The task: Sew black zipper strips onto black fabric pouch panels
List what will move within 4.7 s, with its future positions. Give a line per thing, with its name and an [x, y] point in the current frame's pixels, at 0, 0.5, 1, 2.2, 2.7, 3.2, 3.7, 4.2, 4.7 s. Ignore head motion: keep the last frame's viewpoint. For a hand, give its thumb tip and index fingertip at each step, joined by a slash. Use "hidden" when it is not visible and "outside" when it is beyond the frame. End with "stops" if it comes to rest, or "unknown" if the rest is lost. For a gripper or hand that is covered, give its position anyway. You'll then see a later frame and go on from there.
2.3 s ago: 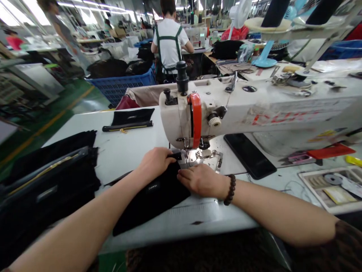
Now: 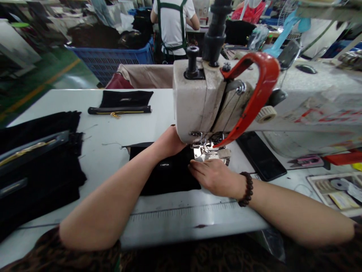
black fabric pouch panel with zipper strip: [166, 171] [166, 171] [166, 171] [168, 164] [174, 165] [167, 161] [161, 157] [157, 157] [159, 159]
left hand: [187, 139]/[189, 143] [187, 138]/[189, 141] [189, 138]/[193, 137] unknown
right hand: [197, 173]/[190, 171] [196, 173]/[191, 171] [196, 174]/[191, 172] [194, 163]/[191, 165] [188, 169]/[189, 170] [224, 174]/[220, 167] [201, 154]/[203, 147] [203, 180]/[200, 177] [202, 183]/[204, 185]

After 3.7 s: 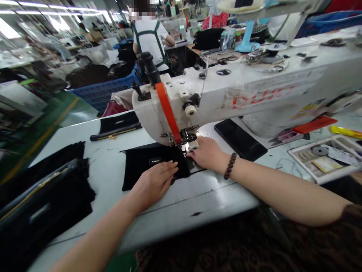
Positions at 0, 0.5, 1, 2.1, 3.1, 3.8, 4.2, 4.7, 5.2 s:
black fabric pouch panel with zipper strip: [152, 162] [148, 163] [150, 164] [152, 164] [151, 155] [150, 144] [150, 142] [143, 154] [160, 189]
left hand: [173, 177]/[181, 170] [173, 170]/[179, 166] [177, 177]/[183, 170] [178, 179]/[184, 173] [174, 172]/[182, 167] [173, 155]/[178, 155] [173, 151]/[177, 152] [175, 157]/[176, 157] [177, 174]/[179, 163]
right hand: [188, 153]/[189, 147] [191, 174]/[190, 172] [190, 177]/[195, 179] [189, 175]/[191, 175] [188, 170]/[189, 169] [192, 163]/[184, 157] [191, 162]/[183, 156] [190, 162]/[183, 156] [188, 163]/[183, 157]

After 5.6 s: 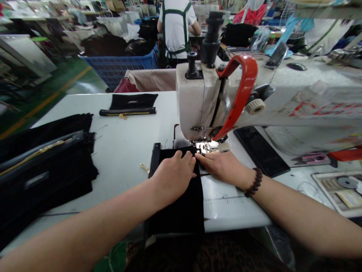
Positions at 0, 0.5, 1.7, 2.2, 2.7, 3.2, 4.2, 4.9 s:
black fabric pouch panel with zipper strip: [176, 198] [180, 183] [181, 186] [181, 188] [181, 188] [180, 186] [176, 166] [175, 146]
left hand: [194, 173]/[194, 158] [186, 225]/[184, 184] [185, 219]/[199, 197] [185, 234]/[204, 221] [193, 240]/[203, 222] [190, 238]/[203, 221] [182, 211]/[195, 198] [183, 176]/[192, 170]
right hand: [203, 163]/[197, 156] [212, 222]/[205, 208] [209, 234]/[202, 220] [214, 240]/[218, 225] [216, 242]/[213, 224] [224, 236]/[214, 226] [209, 208]/[203, 207] [205, 179]/[200, 177]

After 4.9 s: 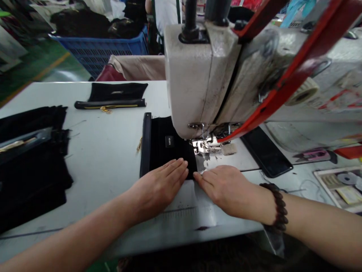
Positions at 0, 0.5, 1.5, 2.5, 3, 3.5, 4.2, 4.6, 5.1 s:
black fabric pouch panel with zipper strip: [168, 145] [166, 132] [158, 124] [146, 148] [152, 175] [155, 181] [157, 179] [156, 169] [154, 153]
left hand: [178, 181]/[188, 173] [175, 161]/[185, 155] [177, 151]/[182, 146] [179, 181]/[179, 165] [186, 210]/[191, 185] [185, 210]/[194, 193] [191, 208]/[200, 192] [184, 191]/[195, 181] [180, 171]/[191, 164]
right hand: [203, 182]/[197, 180] [201, 167]/[192, 157] [198, 163]/[191, 152] [200, 164]/[188, 154] [208, 199]/[202, 183] [211, 195]/[201, 187] [208, 199]/[214, 200] [206, 184]/[209, 188] [204, 165]/[203, 170]

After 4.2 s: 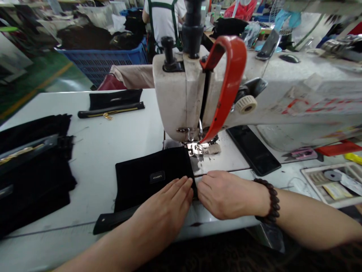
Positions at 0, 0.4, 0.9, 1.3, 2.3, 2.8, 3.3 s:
black fabric pouch panel with zipper strip: [154, 180] [153, 170] [151, 156] [150, 149] stops
left hand: [184, 205]/[194, 191] [178, 189]/[189, 181] [175, 172]/[186, 165] [173, 163]/[186, 156] [169, 168]/[187, 160] [171, 167]/[185, 160] [170, 164]/[185, 158]
right hand: [201, 197]/[206, 198] [199, 183]/[202, 187] [198, 165]/[197, 171] [196, 159]/[195, 159] [204, 168]/[205, 165] [196, 162]/[193, 161] [197, 160]/[193, 160]

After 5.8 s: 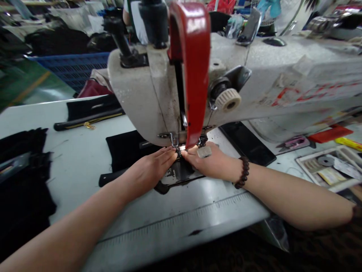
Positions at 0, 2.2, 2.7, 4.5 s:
black fabric pouch panel with zipper strip: [136, 153] outside [95, 251] hidden
left hand: [165, 165]/[178, 157] [21, 227]/[62, 171] [87, 206]/[105, 173] unknown
right hand: [188, 160]/[190, 162] [179, 192]/[164, 204] [163, 190]/[171, 188] unknown

